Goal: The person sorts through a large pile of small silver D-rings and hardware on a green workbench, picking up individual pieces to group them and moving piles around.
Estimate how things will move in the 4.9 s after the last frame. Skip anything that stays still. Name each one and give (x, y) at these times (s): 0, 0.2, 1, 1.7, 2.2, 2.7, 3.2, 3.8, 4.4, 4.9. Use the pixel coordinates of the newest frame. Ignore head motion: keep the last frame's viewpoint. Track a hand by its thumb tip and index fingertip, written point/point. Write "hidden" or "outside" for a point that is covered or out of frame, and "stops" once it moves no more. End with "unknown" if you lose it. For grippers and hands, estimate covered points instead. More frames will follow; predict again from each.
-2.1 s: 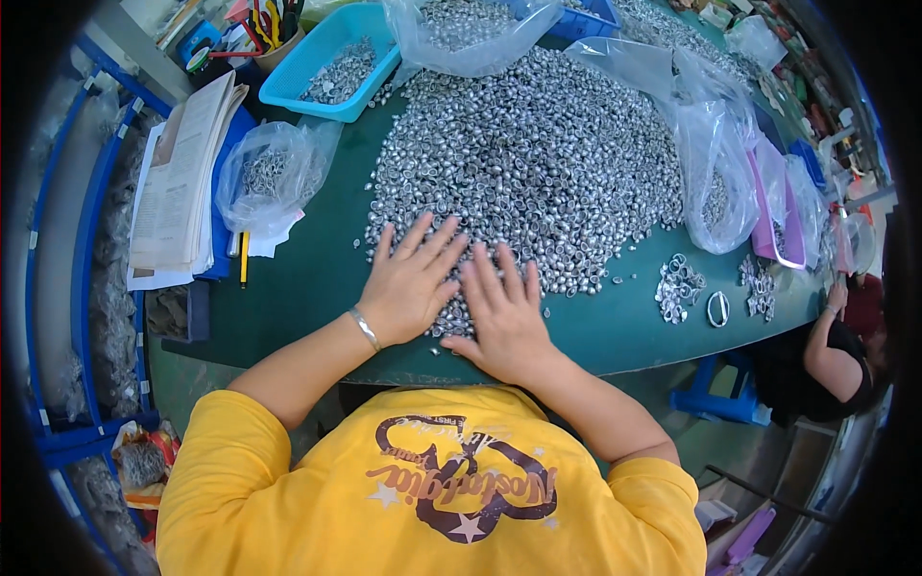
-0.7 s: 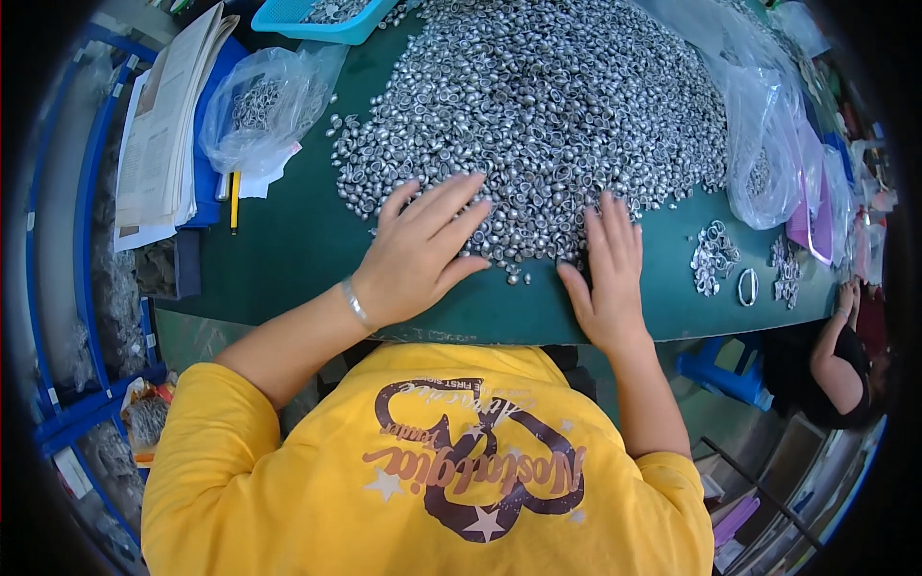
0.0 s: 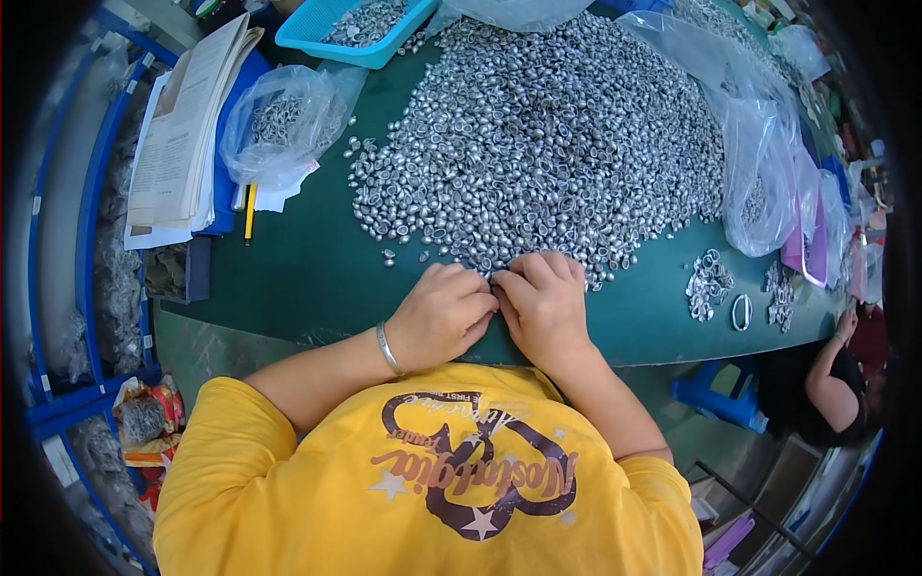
handful of small silver metal caps: hidden (481, 287) (492, 280) (483, 278) (491, 289) (475, 283) (468, 295) (452, 279) (462, 284) (469, 277)
handful of small silver metal caps: hidden (498, 281) (510, 282) (511, 282) (506, 289) (533, 287) (497, 308) hidden hidden hidden
left hand: (486, 314)/(492, 305) (471, 292)/(479, 283) (481, 283)/(487, 262) (472, 284)/(484, 266) (485, 297)/(489, 284) (456, 275)/(476, 270) (467, 304)/(464, 291) (440, 281)/(452, 273) (460, 292)/(465, 268) (459, 273)/(463, 262)
right hand: (508, 293)/(504, 282) (508, 292)/(509, 283) (513, 292)/(514, 262) (516, 289)/(517, 271) (507, 300)/(512, 275) (540, 282)/(531, 264) (501, 313)/(502, 299) (502, 307)/(507, 301) (488, 290)/(495, 286) (505, 277)/(507, 271)

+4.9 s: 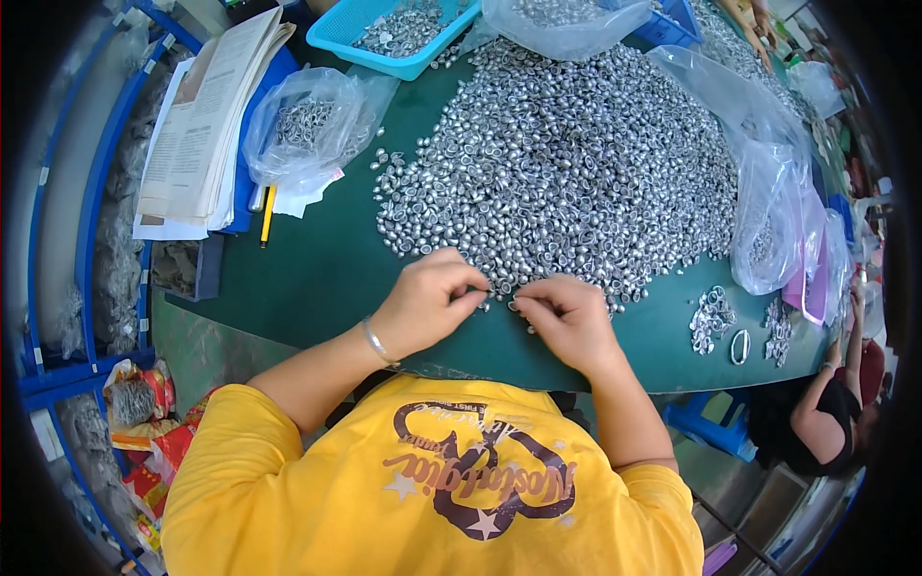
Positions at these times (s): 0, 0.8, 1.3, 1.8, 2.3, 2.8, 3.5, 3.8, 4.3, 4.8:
handful of small silver metal caps: (489, 302) (504, 293) (461, 277) (416, 261) (436, 266) (454, 271) (400, 256) (376, 250) (377, 270) hidden
handful of small silver metal caps: hidden (570, 289) hidden hidden hidden (584, 270) hidden hidden hidden hidden
left hand: (477, 295)/(482, 285) (492, 278)/(502, 287) (509, 310)/(510, 305) (412, 252)/(417, 253) (454, 268)/(451, 261) (446, 280)/(450, 273) (444, 256)/(443, 252) (377, 230)/(384, 227) (415, 272)/(408, 268) (408, 252)/(405, 241)
right hand: (522, 303)/(525, 297) (583, 279)/(572, 284) (538, 305)/(534, 300) (518, 273)/(514, 270) (521, 284)/(514, 281) (585, 257)/(576, 251) (503, 259)/(499, 259) (477, 268)/(476, 269) (447, 271)/(450, 267) (436, 268)/(438, 263)

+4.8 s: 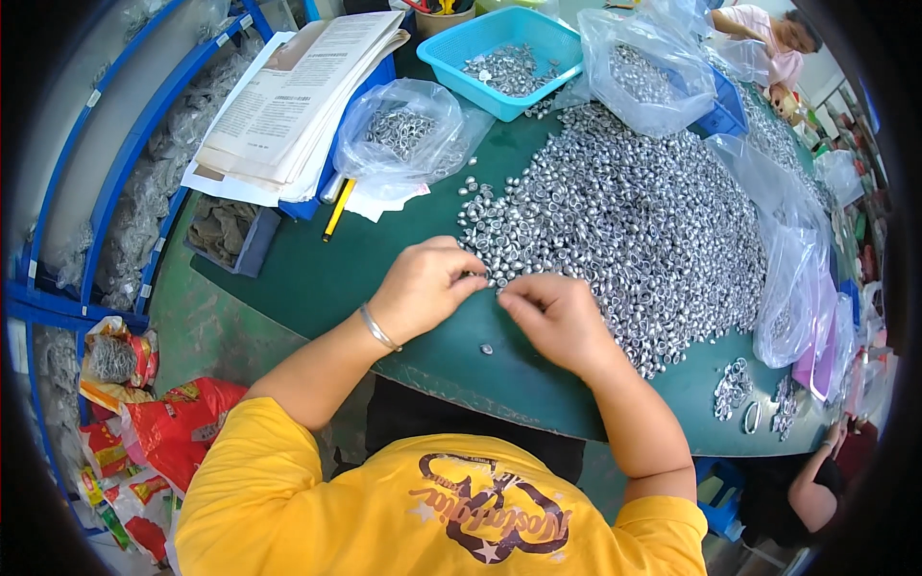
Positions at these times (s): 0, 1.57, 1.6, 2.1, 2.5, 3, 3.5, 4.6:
handful of small silver metal caps: hidden (464, 284) (463, 285) (451, 265) (443, 265) (431, 266) hidden hidden
left hand: (478, 281)/(478, 270) (476, 265)/(484, 266) (476, 266)/(485, 267) (486, 270)/(481, 270) (496, 287)/(494, 277) (450, 234)/(448, 237) (497, 266)/(493, 261) (493, 264)/(490, 259)
right hand: (508, 301)/(508, 297) (516, 309)/(514, 299) (514, 309)/(511, 299) (493, 336)/(500, 326) (524, 272)/(523, 262) (583, 238)/(570, 257) (563, 260)/(548, 258) (531, 300)/(528, 290)

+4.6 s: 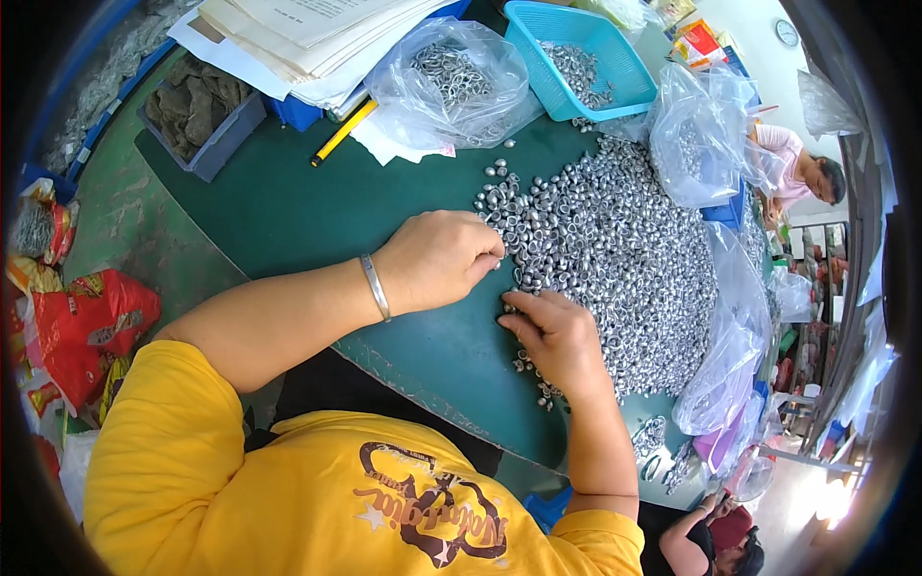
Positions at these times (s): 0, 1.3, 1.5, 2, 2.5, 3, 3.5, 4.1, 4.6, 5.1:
handful of small silver metal caps: hidden hidden hidden (453, 263) (472, 268) (489, 273) (498, 257) (498, 271) (498, 282) (500, 269)
handful of small silver metal caps: hidden hidden (626, 325) hidden hidden hidden hidden (638, 340) hidden hidden
left hand: (492, 261)/(492, 255) (492, 224)/(490, 222) (480, 269)/(480, 260) (488, 245)/(491, 251) (507, 286)/(513, 280) (529, 258)/(538, 262) (524, 241)/(530, 253) (515, 312)/(514, 303) (537, 266)/(539, 268) (529, 264)/(531, 257)
right hand: (515, 311)/(516, 300) (537, 309)/(539, 305) (639, 317)/(636, 310) (526, 314)/(529, 309) (526, 316)/(529, 318) (521, 317)/(525, 315) (605, 292)/(597, 291) (645, 316)/(643, 315) (563, 299)/(564, 297) (604, 294)/(592, 289)

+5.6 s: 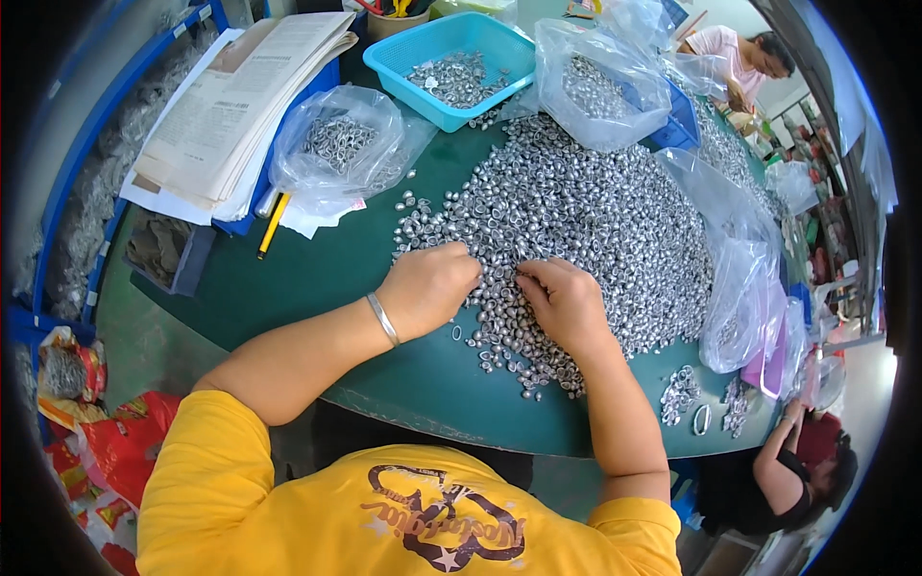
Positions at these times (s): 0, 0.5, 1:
left hand: (471, 284)/(469, 279) (444, 245)/(443, 234) (480, 279)/(473, 275)

